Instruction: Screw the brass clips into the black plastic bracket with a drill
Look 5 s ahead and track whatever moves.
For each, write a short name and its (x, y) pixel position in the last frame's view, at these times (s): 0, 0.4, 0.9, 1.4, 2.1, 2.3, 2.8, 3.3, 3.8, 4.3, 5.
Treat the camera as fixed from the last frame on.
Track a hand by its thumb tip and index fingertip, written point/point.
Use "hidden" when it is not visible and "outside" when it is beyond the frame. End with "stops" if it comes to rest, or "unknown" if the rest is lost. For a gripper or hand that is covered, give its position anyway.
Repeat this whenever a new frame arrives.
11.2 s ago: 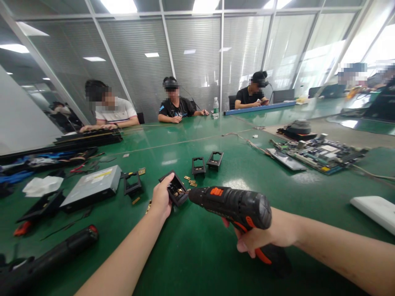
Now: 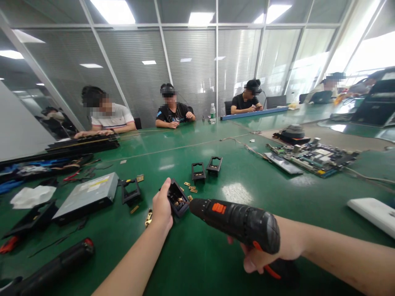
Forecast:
black and orange cordless drill: (243, 224) (240, 227) (238, 220) (238, 213) (233, 222) (232, 221) (238, 220) (239, 221) (252, 246) (254, 224) (257, 219)
right hand: (255, 291)/(247, 254) (253, 291)/(241, 254) (251, 281)/(217, 235) (248, 269)/(220, 226) (258, 290)/(222, 253) (260, 292)/(232, 254) (256, 280)/(230, 245) (253, 280)/(231, 244) (250, 283)/(219, 231) (254, 274)/(225, 227) (257, 257)/(243, 240)

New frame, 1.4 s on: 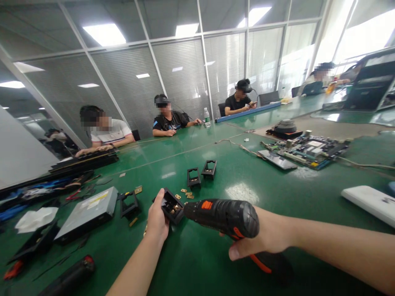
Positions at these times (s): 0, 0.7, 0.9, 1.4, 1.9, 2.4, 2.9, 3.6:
black and orange cordless drill: (228, 216) (225, 225) (224, 225) (229, 223) (230, 223) (239, 248) (241, 226) (245, 220)
right hand: (238, 272)/(212, 230) (249, 292)/(216, 257) (252, 294)/(226, 258) (247, 282)/(224, 249) (243, 283)/(223, 248) (236, 286)/(209, 236) (241, 276)/(215, 231) (246, 259)/(233, 243)

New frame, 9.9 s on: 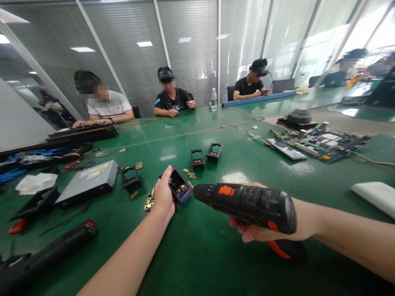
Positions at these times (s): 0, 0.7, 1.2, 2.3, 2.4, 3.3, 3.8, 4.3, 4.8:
right hand: (255, 251)/(226, 207) (249, 249)/(228, 216) (248, 249)/(216, 200) (248, 248)/(226, 214) (248, 248)/(219, 207) (253, 250)/(221, 205) (252, 249)/(222, 207) (253, 250)/(218, 201) (253, 250)/(221, 203)

